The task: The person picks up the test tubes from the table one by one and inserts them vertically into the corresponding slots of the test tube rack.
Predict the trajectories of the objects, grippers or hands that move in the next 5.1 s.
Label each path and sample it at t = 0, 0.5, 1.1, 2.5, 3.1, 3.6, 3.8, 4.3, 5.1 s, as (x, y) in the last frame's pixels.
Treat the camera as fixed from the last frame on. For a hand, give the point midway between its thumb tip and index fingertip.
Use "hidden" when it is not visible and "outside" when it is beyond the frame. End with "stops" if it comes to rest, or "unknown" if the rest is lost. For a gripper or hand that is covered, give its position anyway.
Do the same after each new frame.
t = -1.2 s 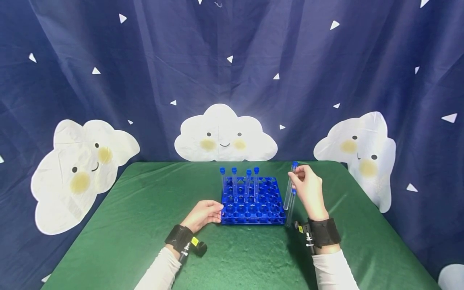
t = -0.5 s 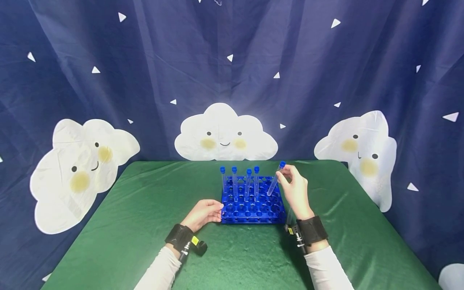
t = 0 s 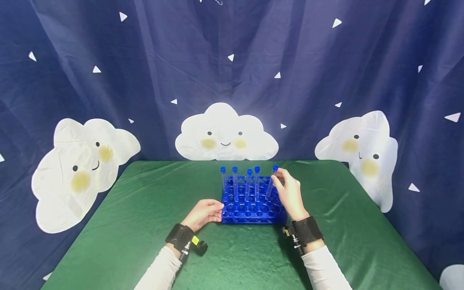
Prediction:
clear test tube with blue cap: hidden hidden hidden (292, 207) (293, 207) (293, 207) (294, 205) (295, 190) (288, 176)
right hand: (274, 174) (272, 175) (270, 176) (293, 196) (294, 203) (294, 202) (295, 199) (298, 181) (292, 173)

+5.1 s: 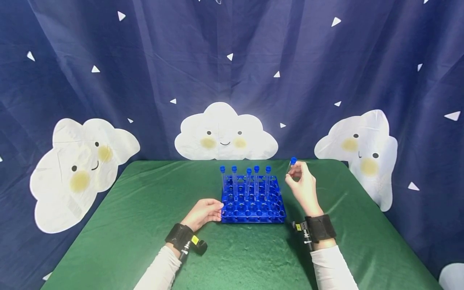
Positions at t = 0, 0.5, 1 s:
clear test tube with blue cap: (287, 175) (280, 180) (279, 183)
right hand: (291, 172) (284, 176) (282, 180)

